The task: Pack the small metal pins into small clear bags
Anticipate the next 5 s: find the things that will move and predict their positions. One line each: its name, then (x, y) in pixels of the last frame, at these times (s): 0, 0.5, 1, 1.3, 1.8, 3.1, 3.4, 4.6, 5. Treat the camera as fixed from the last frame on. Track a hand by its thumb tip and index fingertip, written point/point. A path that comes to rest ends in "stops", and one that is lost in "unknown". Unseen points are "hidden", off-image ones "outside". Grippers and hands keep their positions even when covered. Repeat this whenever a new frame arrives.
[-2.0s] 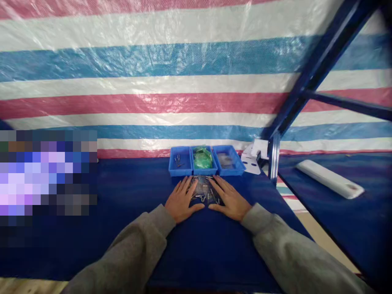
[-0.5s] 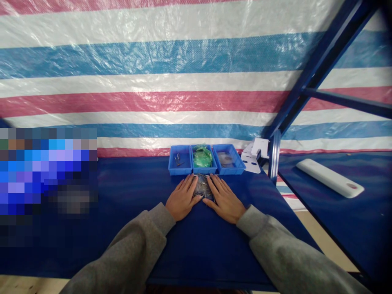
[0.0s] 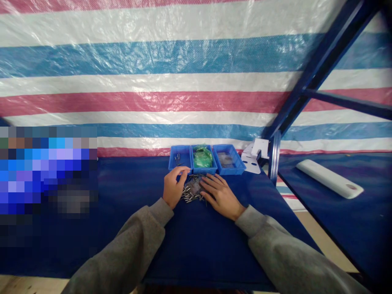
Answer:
small clear plastic bag: hidden (201, 163) (200, 169) (198, 168) (201, 173) (200, 169) (200, 172) (226, 161) (226, 160)
left hand: (188, 172)/(191, 170) (198, 169)/(197, 162) (198, 174)/(196, 167) (196, 172)/(196, 168) (199, 176)/(200, 174) (197, 174)/(194, 167) (194, 173)/(196, 171) (187, 168)/(190, 169) (186, 168)/(189, 169)
right hand: (203, 194)/(199, 184) (211, 167)/(204, 159) (209, 174)/(203, 169) (203, 169)/(200, 169) (206, 174)/(203, 172) (209, 174)/(203, 168) (208, 177)/(201, 172) (232, 159)/(230, 157) (201, 184)/(201, 183)

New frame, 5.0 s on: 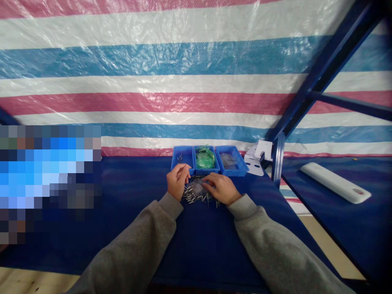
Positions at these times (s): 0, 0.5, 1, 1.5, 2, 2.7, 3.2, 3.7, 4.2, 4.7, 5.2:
small metal pin: hidden (192, 180) (199, 172) (202, 172) (197, 172) (196, 172) (192, 167) (191, 167) (191, 167) (192, 168) (197, 172)
small metal pin: hidden hidden hidden hidden (223, 220) (223, 220) (220, 217) (217, 215) (214, 216) (213, 199) (209, 177)
left hand: (189, 168)/(191, 169) (191, 168)/(193, 170) (192, 170)/(194, 168) (197, 173)/(198, 174) (194, 170)/(194, 181) (194, 171)/(195, 171) (190, 167)/(193, 167) (190, 168)/(193, 167) (190, 168)/(193, 167) (191, 169)/(193, 169) (194, 171)/(195, 170)
right hand: (204, 184)/(203, 183) (197, 183)/(193, 182) (204, 174)/(202, 173) (209, 172)/(208, 174) (203, 172)/(202, 174) (211, 172)/(209, 173) (211, 221)/(219, 214) (218, 222)/(217, 216) (220, 220)/(215, 220) (217, 208)/(214, 209) (215, 179)/(213, 179)

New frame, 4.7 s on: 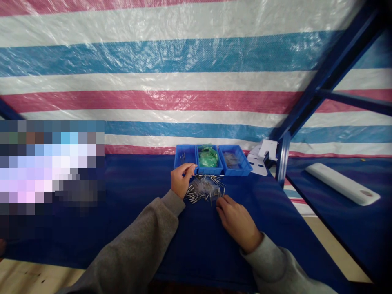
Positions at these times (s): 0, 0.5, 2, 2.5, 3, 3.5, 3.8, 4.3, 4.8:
small metal pin: (195, 167) (201, 171) (203, 171) (195, 160) (189, 159) hidden hidden hidden hidden
small metal pin: (218, 198) (215, 176) hidden hidden hidden hidden hidden hidden hidden
small metal pin: hidden hidden hidden hidden hidden hidden hidden (204, 182) (207, 173)
left hand: (195, 167)/(197, 167) (198, 170)/(198, 169) (200, 171)/(202, 170) (192, 164)/(196, 159) (190, 162)/(193, 160) (192, 168)/(195, 165) (193, 169)/(196, 166) (194, 171)/(197, 168) (202, 176)/(204, 174)
right hand: (221, 207)/(218, 208) (219, 178)/(217, 178) (211, 173)/(209, 178) (213, 172)/(210, 178) (213, 172)/(212, 175) (196, 196)/(201, 195) (196, 194)/(199, 192) (204, 185)/(207, 187) (213, 172)/(213, 178)

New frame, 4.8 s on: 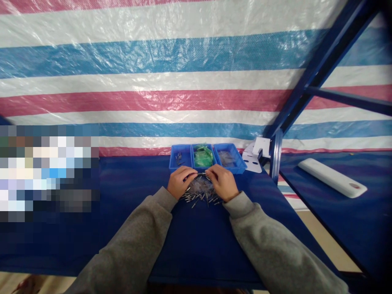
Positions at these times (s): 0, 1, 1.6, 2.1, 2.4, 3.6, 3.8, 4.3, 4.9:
small metal pin: (202, 173) (200, 174) (200, 175) (192, 172) (199, 171) (191, 166) (193, 170) (198, 172) (200, 172)
left hand: (196, 176)/(199, 174) (197, 176)/(197, 175) (197, 175)/(196, 177) (192, 171)/(192, 173) (195, 172)/(196, 173) (191, 171)/(192, 169) (192, 172)/(194, 170) stops
right hand: (208, 171)/(208, 177) (205, 174)/(203, 177) (204, 176)/(202, 180) (206, 173)/(205, 178) (208, 172)/(204, 173) (207, 172)/(203, 169) (207, 172)/(203, 172) (204, 176)/(199, 173) (205, 176)/(201, 177)

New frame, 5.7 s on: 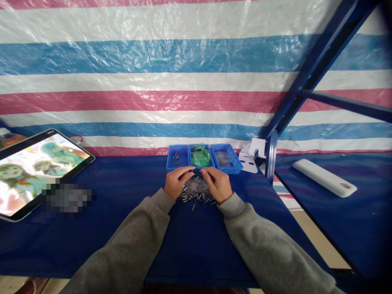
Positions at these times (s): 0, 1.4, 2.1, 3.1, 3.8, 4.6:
small metal pin: (197, 170) (183, 160) hidden hidden hidden hidden
small metal pin: (194, 207) (194, 207) (192, 206) (198, 172) (196, 174) (194, 167)
left hand: (193, 173)/(195, 169) (184, 164)/(185, 160) (181, 166)/(186, 167) (194, 175)/(195, 175) (194, 174)/(192, 175) (191, 172)/(196, 168)
right hand: (204, 173)/(200, 172) (203, 174)/(199, 173) (191, 208)/(191, 210) (203, 172)/(204, 174) (201, 174)/(201, 180) (205, 171)/(204, 175)

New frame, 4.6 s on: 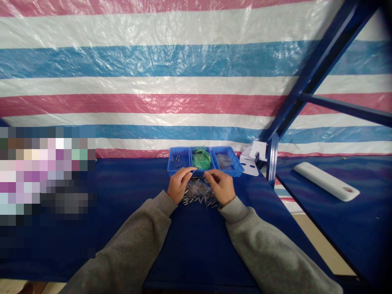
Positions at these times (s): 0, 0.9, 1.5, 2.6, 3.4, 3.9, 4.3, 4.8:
small metal pin: (195, 170) (196, 179) (199, 174) (196, 181) (184, 166) hidden hidden hidden
left hand: (192, 175)/(197, 171) (194, 177)/(192, 173) (195, 176)/(194, 173) (196, 178)/(192, 170) (184, 164)/(184, 164) (185, 172)/(188, 171) (191, 179)/(187, 181) (193, 178)/(194, 179)
right hand: (206, 174)/(205, 178) (201, 179)/(200, 182) (204, 175)/(203, 179) (199, 183)/(198, 184) (206, 174)/(205, 182) (201, 179)/(200, 183) (201, 179)/(200, 182) (202, 177)/(200, 174)

